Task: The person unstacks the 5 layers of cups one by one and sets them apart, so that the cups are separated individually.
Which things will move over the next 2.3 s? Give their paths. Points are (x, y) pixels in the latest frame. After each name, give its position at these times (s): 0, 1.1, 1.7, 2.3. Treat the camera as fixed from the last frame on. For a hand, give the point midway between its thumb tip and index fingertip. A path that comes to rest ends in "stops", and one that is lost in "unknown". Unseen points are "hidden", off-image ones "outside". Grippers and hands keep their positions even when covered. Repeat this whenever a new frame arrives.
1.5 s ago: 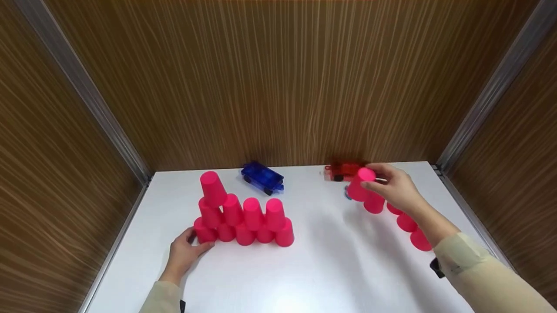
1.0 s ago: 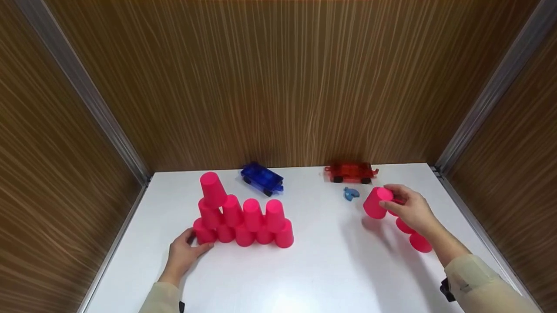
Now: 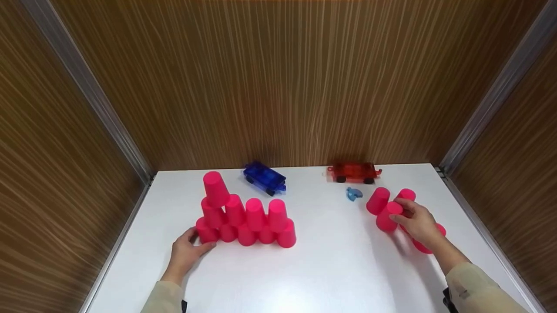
right hand: (396, 205) (395, 207) (397, 197) (319, 161)

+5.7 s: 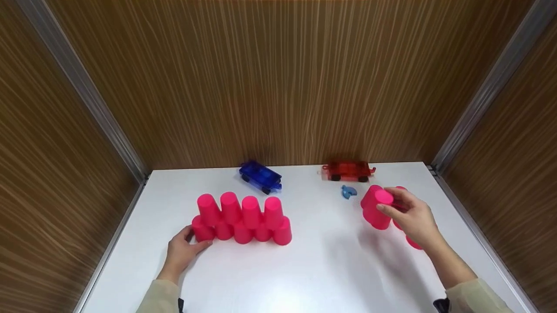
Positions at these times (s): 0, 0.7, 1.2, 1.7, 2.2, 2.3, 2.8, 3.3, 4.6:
pink plastic cup: (379, 208) (393, 228) (396, 233) (397, 233) (397, 233) (397, 233) (393, 233) stops
left hand: (210, 230) (210, 230) (209, 224) (206, 218) stops
right hand: (386, 195) (401, 215) (404, 219) (405, 220) (405, 220) (406, 220) (402, 222) (402, 223) (290, 192)

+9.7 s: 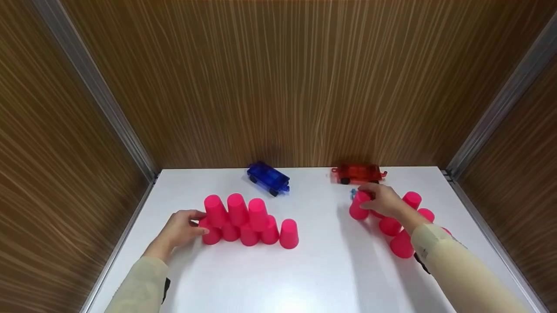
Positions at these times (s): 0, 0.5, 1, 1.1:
right hand: (363, 195) (363, 193) (318, 186) (303, 188)

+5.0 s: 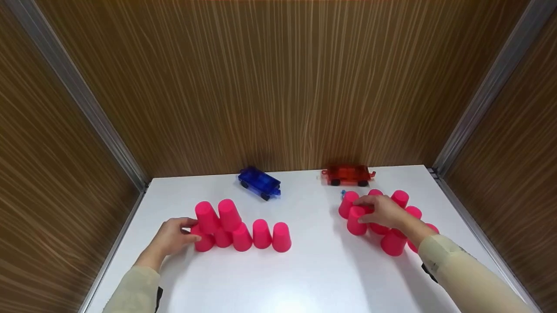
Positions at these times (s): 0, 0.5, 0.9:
right hand: (361, 209) (363, 208) (349, 197)

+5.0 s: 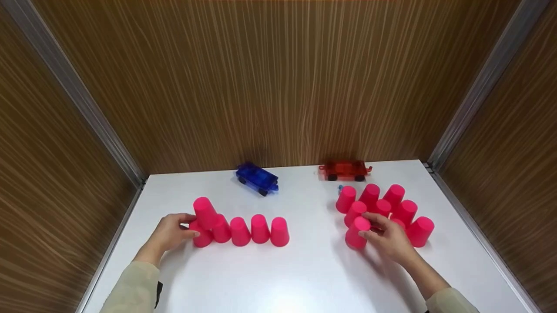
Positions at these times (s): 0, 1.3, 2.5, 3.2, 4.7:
pink plastic cup: (205, 213) (205, 213) (205, 213) (205, 213) (311, 185)
right hand: (365, 220) (368, 221) (230, 187) (203, 200) (316, 177)

